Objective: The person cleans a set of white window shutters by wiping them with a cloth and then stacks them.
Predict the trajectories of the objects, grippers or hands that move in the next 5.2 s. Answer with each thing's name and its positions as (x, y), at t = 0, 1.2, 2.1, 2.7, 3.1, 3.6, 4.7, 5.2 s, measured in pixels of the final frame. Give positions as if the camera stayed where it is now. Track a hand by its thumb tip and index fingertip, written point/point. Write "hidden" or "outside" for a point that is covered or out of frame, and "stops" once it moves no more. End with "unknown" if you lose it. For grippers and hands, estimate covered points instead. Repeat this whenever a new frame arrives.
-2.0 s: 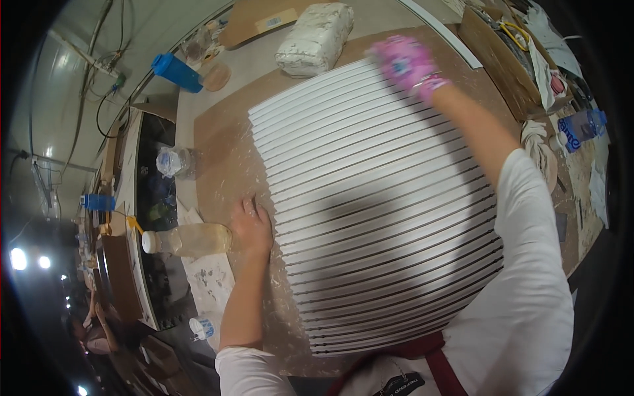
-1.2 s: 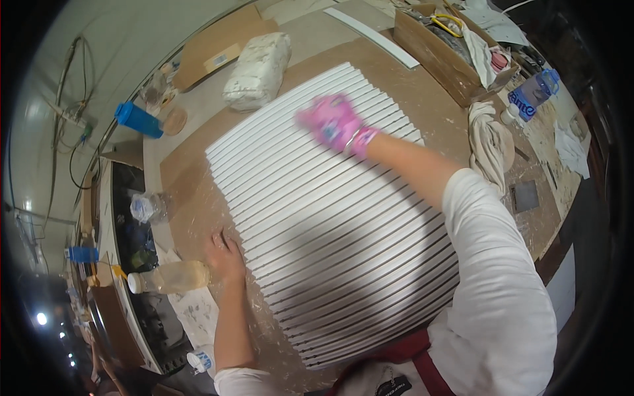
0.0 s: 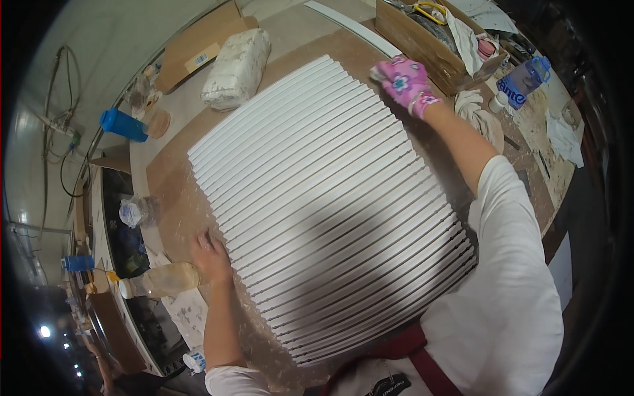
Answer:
small folded sandpaper: (375, 73) (199, 198) (359, 107) (378, 125) (214, 243) (214, 236) (246, 234) (337, 178)
left hand: (211, 242)/(203, 232) (218, 237)/(210, 229) (210, 240)/(203, 230) (214, 237)/(206, 228) (217, 238)/(207, 228) (216, 235)/(208, 229) (222, 226)/(212, 217) (217, 229)/(208, 220)
right hand: (376, 84)/(375, 74) (205, 194)/(211, 188) (362, 118)/(367, 116) (392, 132)/(385, 116) (234, 238)/(224, 233) (224, 229)/(226, 222) (261, 237)/(254, 228) (351, 188)/(351, 181)

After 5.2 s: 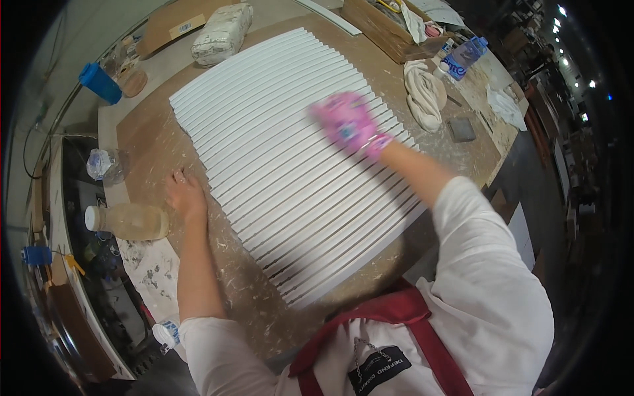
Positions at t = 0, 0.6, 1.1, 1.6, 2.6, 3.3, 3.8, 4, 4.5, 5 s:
small folded sandpaper: (312, 112) (413, 93) (226, 224) (249, 223) (412, 125) (320, 174) (344, 197) (421, 152) (369, 203) (317, 240)
left hand: (188, 178)/(179, 169) (182, 178)/(174, 171) (234, 287)/(221, 273) (290, 302)/(264, 285) (288, 301)/(266, 286) (293, 298)/(270, 284) (290, 300)/(266, 287) (289, 298)/(267, 285) (295, 296)/(271, 285) (303, 291)/(276, 280)
right hand: (324, 119)/(323, 115) (412, 102)/(411, 88) (250, 225)/(235, 214) (268, 214)/(273, 205) (406, 137)/(404, 127) (328, 194)/(330, 189) (370, 189)/(373, 187) (420, 164)/(420, 155) (368, 219)/(360, 211) (328, 251)/(314, 235)

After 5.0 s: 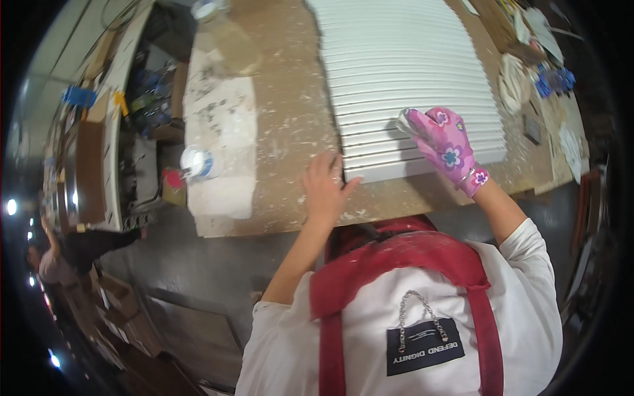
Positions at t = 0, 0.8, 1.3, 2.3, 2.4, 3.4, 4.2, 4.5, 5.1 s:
cream wiping cloth: (513, 83) (513, 83) (500, 85) (518, 142) (526, 142) (473, 132) (402, 149) (319, 130) (312, 108)
left hand: (359, 180)/(340, 157) (345, 185)/(327, 159) (351, 190)/(338, 171) (397, 187)/(405, 164) (398, 188)/(406, 164) (477, 166)/(480, 143) (398, 176)/(398, 157) (345, 156)/(333, 140) (331, 136)/(323, 122)
right hand: (411, 138)/(406, 117) (444, 98)/(434, 79) (504, 85)/(511, 75) (520, 157)/(522, 144) (524, 156)/(526, 143) (487, 161)/(497, 126) (464, 167)/(465, 125) stops

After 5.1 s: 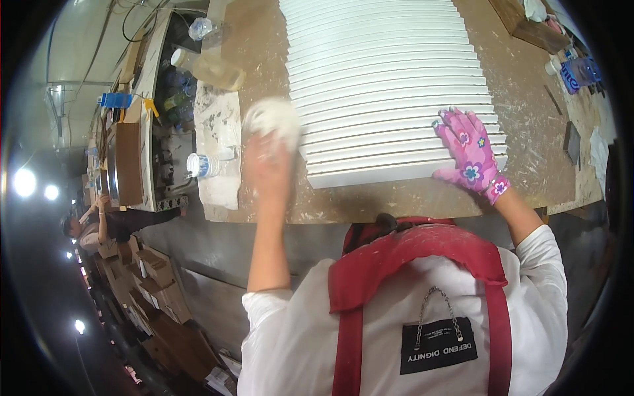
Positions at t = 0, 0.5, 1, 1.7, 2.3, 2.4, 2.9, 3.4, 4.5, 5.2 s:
cream wiping cloth: (272, 123) (338, 102) (316, 96) (262, 106) (354, 109) (410, 101) (362, 150) (393, 88) (380, 69) (321, 60)
left hand: (285, 148)/(280, 135) (319, 130)/(308, 116) (302, 118)/(294, 109) (260, 113)/(258, 106) (349, 183)/(327, 137) (347, 182)/(323, 132) (343, 172)/(327, 131) (352, 132)/(332, 93) (384, 98)/(382, 73) (322, 79)/(313, 60)
right hand: (437, 171)/(440, 124) (438, 173)/(441, 126) (438, 173)/(442, 126) (431, 165)/(433, 118) (380, 122)/(357, 94) (434, 109)/(415, 83) (395, 154)/(382, 137) (421, 111)/(407, 90) (429, 92)/(429, 65) unknown

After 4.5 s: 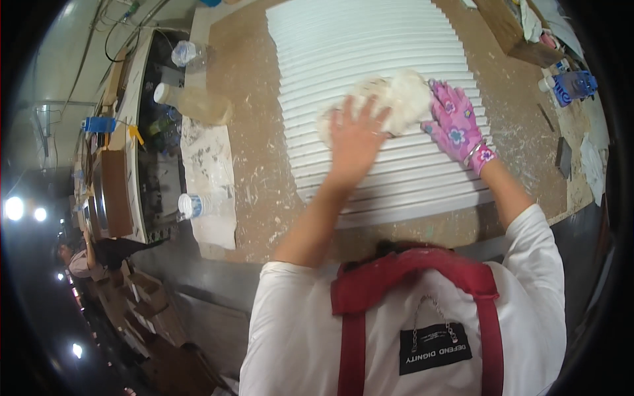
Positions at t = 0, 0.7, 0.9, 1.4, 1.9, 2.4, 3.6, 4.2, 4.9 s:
cream wiping cloth: (378, 104) (318, 93) (252, 106) (315, 79) (364, 56) (264, 76) (262, 95) stops
thin touch-up applicator: hidden hidden hidden hidden hidden hidden hidden (215, 146) (180, 208)
left hand: (383, 136)/(381, 109) (318, 116)/(309, 94) (264, 111)/(255, 112) (324, 96)/(314, 82) (365, 72)/(356, 52) (262, 97)/(246, 89) (218, 169)/(219, 170) (209, 147)/(207, 145) (179, 207)/(178, 206)

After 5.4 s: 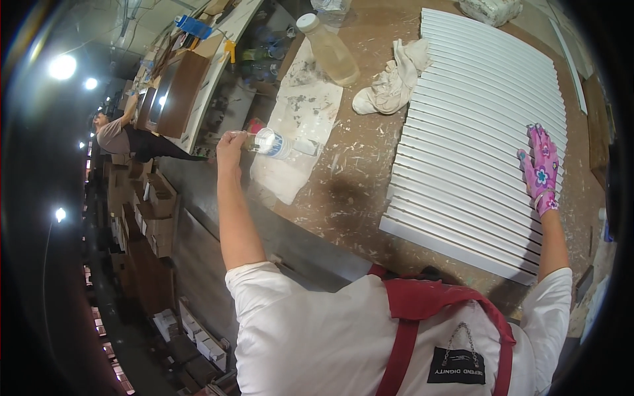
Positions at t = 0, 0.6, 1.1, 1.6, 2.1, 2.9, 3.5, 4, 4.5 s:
cream wiping cloth: (393, 81) (393, 81) (393, 81) (393, 81) (393, 81) (393, 81) (393, 81) (393, 81) (479, 104)
thin touch-up applicator: (248, 134) (308, 102) (485, 115) (485, 114) (485, 114) (485, 114) (331, 103) hidden hidden
left hand: (245, 133)/(245, 135) (304, 101)/(303, 102) (483, 112)/(481, 111) (483, 114)/(481, 114) (482, 112)/(479, 112) (481, 110)/(479, 111) (330, 100)/(330, 102) (366, 91)/(355, 73) (487, 73)/(488, 66)

